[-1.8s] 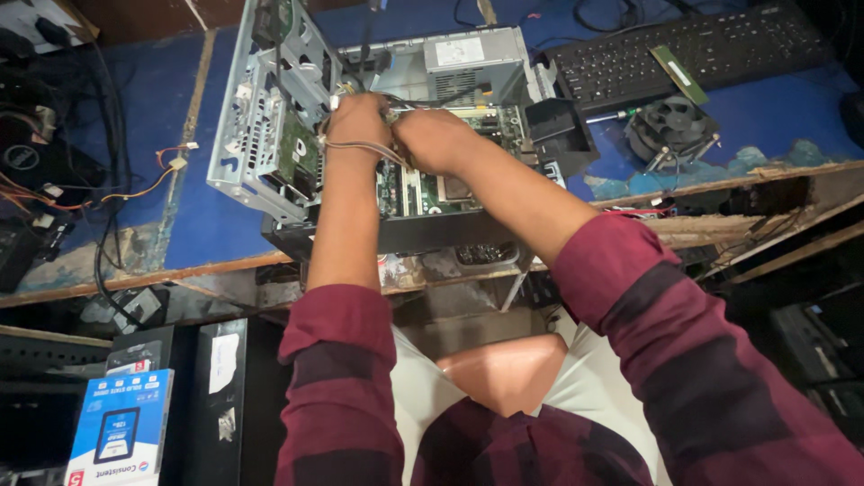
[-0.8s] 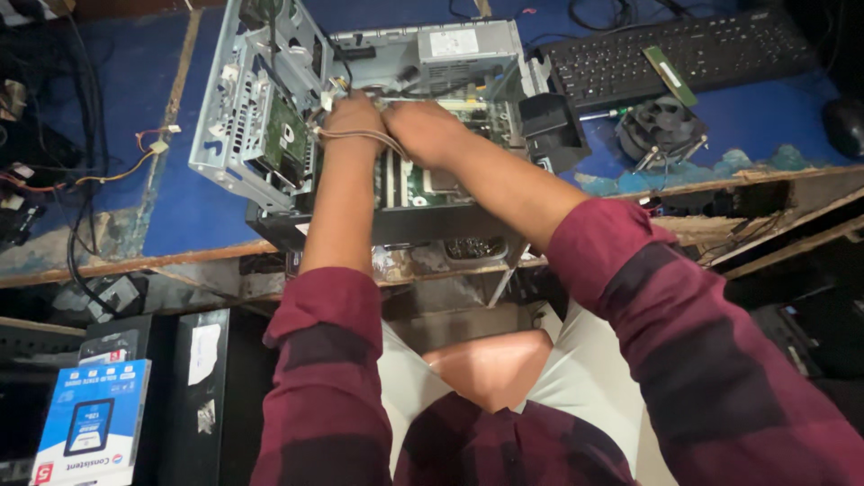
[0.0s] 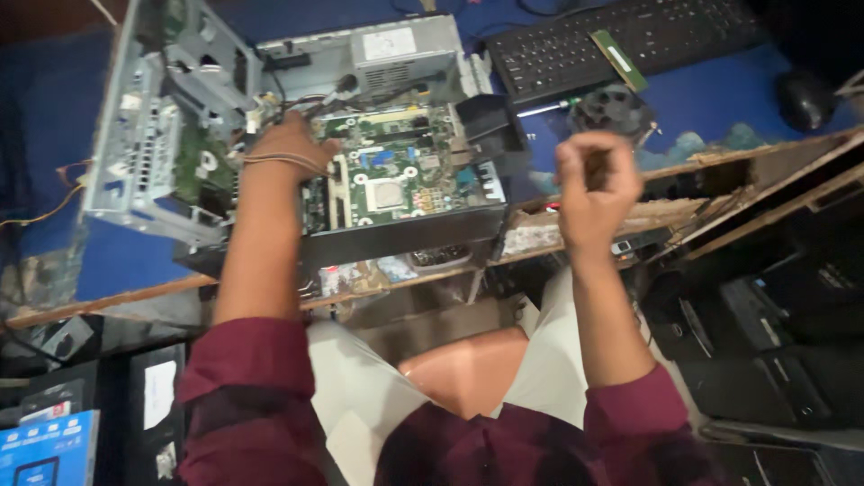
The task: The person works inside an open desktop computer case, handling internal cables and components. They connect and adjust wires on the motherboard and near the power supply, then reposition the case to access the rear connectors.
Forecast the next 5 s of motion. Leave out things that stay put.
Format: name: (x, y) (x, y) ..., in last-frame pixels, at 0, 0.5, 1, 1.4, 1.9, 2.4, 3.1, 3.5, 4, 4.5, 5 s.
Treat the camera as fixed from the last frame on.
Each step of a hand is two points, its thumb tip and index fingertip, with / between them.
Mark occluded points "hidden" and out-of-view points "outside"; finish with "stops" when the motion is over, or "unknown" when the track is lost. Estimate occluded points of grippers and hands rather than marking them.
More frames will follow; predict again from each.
small USB dongle: hidden hidden hidden hidden hidden (552, 105) (315, 256) (189, 292) (200, 194) (209, 199) (217, 177)
left hand: (335, 146)/(292, 122) (336, 163)/(280, 137) (336, 163)/(287, 134) (332, 165)/(285, 136) (336, 163)/(287, 133) (348, 134)/(319, 106) (290, 286)/(275, 246) (190, 305)/(189, 294) (198, 215)/(196, 188) (203, 211)/(202, 190) (211, 187)/(211, 169)
right hand: (564, 141)/(573, 143) (504, 213)/(508, 191) (496, 174)/(493, 159) (486, 167)/(488, 158) (500, 156)/(499, 137) (563, 101)/(555, 109) (345, 244)/(346, 234) (286, 284)/(287, 266) (347, 141)/(346, 94) (362, 145)/(354, 97) (351, 150)/(338, 106)

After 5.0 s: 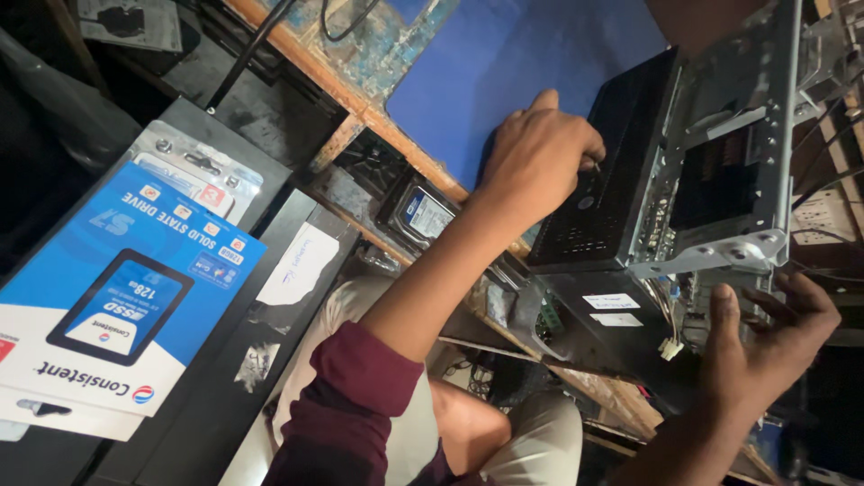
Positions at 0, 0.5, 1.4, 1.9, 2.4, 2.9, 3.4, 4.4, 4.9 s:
small USB dongle: (595, 165) (598, 165) (589, 161) (572, 156) (578, 159) (579, 158) (585, 160) (587, 150) (591, 158)
left hand: (573, 158)/(599, 153) (582, 154)/(602, 150) (586, 156)/(595, 147) (564, 158)/(575, 145) (573, 157)/(582, 144) (574, 159)/(582, 146) (577, 156)/(591, 149) (586, 143)/(597, 136) (587, 154)/(599, 145)
right hand: (717, 292)/(788, 285) (716, 291)/(783, 285) (706, 286)/(772, 283) (700, 280)/(769, 274) (695, 281)/(765, 274) (695, 276)/(760, 272) (694, 276)/(755, 276) stops

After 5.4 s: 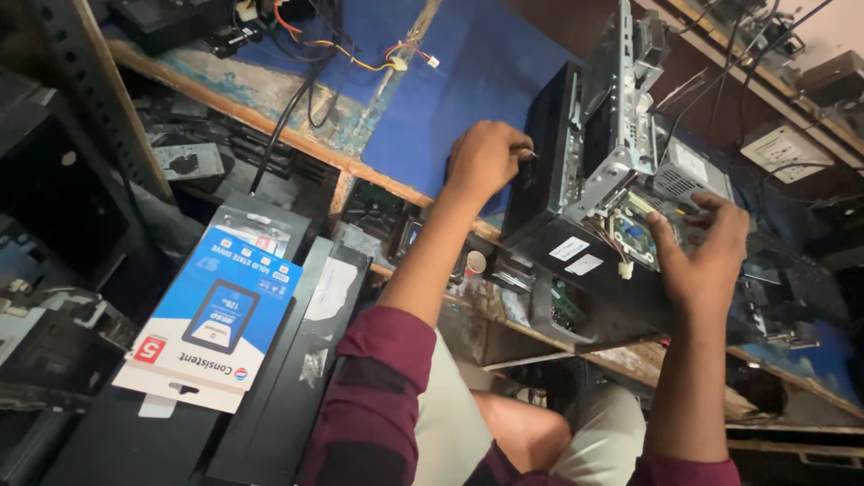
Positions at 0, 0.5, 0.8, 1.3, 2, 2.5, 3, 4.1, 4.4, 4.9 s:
green motherboard: (635, 238) (635, 238) (635, 238) (635, 238) (635, 238) (635, 238) (635, 238) (621, 237) (614, 234) (610, 238)
left hand: (525, 152)/(531, 143) (530, 148)/(529, 142) (524, 155)/(527, 140) (533, 152)/(530, 141) (519, 154)/(535, 140) (509, 148)/(523, 109) (480, 122)/(477, 111) (601, 252)/(557, 213) (593, 245)/(544, 202) (585, 228)/(543, 178)
right hand: (652, 220)/(697, 206) (654, 218)/(701, 203) (654, 220)/(701, 205) (654, 219)/(701, 201) (650, 218)/(697, 200) (677, 216)/(702, 200) (677, 253)/(697, 227) (619, 251)/(644, 237) (623, 243)/(654, 236) (648, 252)/(643, 250)

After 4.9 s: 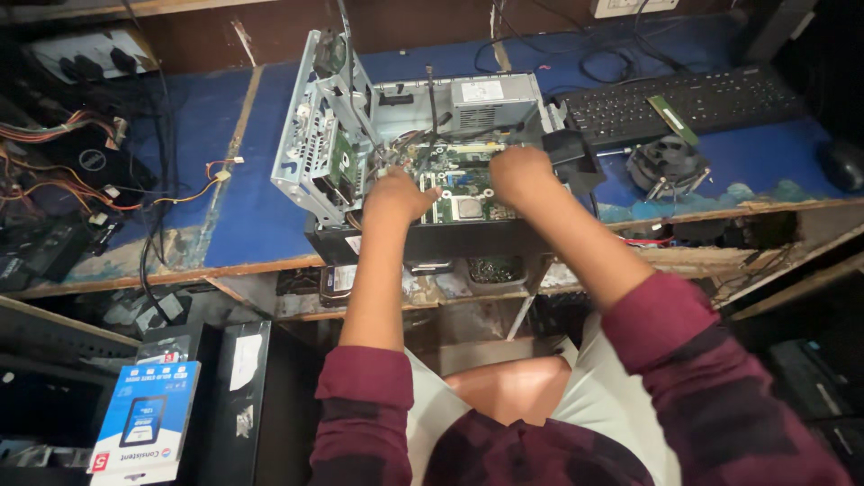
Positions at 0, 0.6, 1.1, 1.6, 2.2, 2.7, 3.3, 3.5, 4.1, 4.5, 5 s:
left hand: (439, 193)/(389, 174) (438, 187)/(389, 169) (441, 189)/(399, 177) (440, 186)/(391, 172) (437, 176)/(388, 173) (438, 180)/(383, 164) (434, 172)/(386, 156) (421, 177)/(385, 161) (411, 188)/(402, 188) (406, 185)/(397, 179) (402, 182)/(397, 175)
right hand: (502, 180)/(505, 178) (527, 196)/(521, 165) (531, 194)/(527, 166) (524, 189)/(525, 155) (517, 176)/(530, 146) (519, 169)/(531, 144) (519, 166)/(529, 137) (518, 169)/(528, 139) (522, 172)/(531, 136) (521, 176)/(532, 133) (517, 182)/(524, 138)

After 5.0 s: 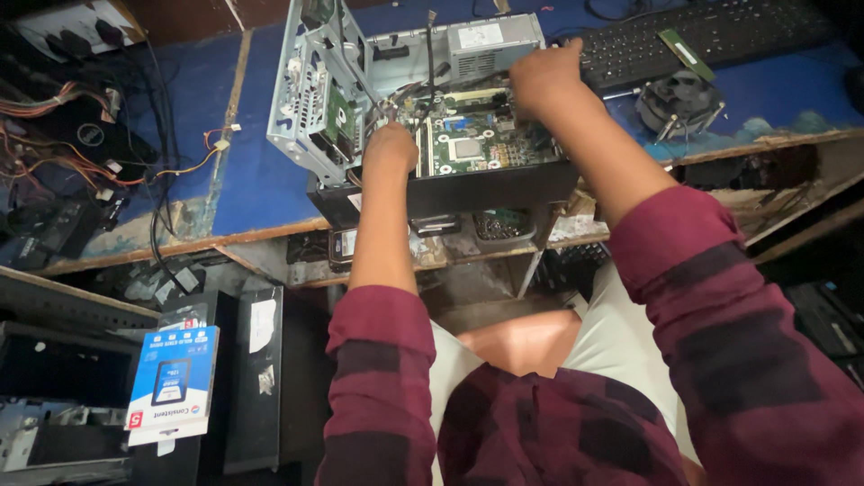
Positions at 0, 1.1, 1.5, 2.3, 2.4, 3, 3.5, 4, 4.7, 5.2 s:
power supply cable bundle: (459, 84) (459, 84) (459, 84) (459, 84) (459, 84) (459, 84) (459, 84) (459, 84) (474, 59) (452, 78)
left hand: (402, 139)/(397, 132) (408, 139)/(398, 142) (410, 153)/(403, 151) (408, 149)/(404, 148) (409, 150)/(406, 149) (411, 151)/(407, 151) (411, 149)/(406, 151) (406, 139)/(399, 140) (404, 127)/(389, 119) (411, 154)/(405, 157)
right hand: (520, 131)/(526, 83) (521, 112)/(530, 78) (514, 109)/(523, 78) (515, 108)/(535, 56) (517, 106)/(535, 61) (510, 104)/(528, 58) (518, 109)/(532, 68) (530, 124)/(530, 88) (493, 41)/(508, 30) (469, 74)/(465, 70)

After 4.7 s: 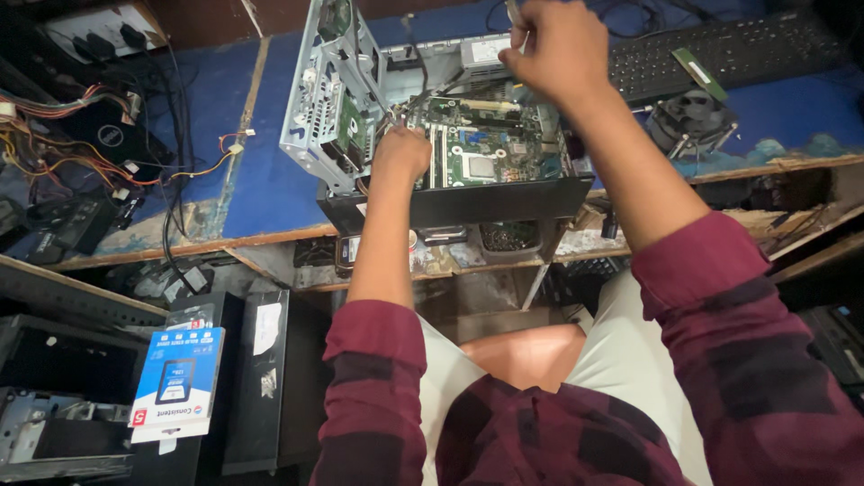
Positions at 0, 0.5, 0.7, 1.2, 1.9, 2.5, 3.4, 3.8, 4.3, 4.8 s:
green motherboard: (478, 144) (477, 155) (482, 156) (462, 170) (477, 151) stops
power supply cable bundle: (486, 76) (464, 94) (472, 86) (457, 90) (457, 90) (457, 90) (464, 102) (462, 98) (461, 105) (451, 99)
left hand: (415, 137)/(401, 129) (421, 164)/(415, 166) (426, 173)/(417, 176) (414, 162)/(397, 157) (418, 163)/(406, 165) (415, 167)/(408, 169) (430, 170)/(420, 172) (429, 172)/(422, 173) (443, 166)/(420, 166) (422, 147)/(407, 154)
right hand: (506, 57)/(521, 47) (481, 89)/(477, 85) (501, 73)/(493, 65) (475, 141)/(475, 133) (512, 167)/(520, 152) (609, 109)/(618, 106) (478, 92)/(484, 84) (478, 101)/(488, 91) (478, 116)/(482, 101) (469, 119)/(471, 105)

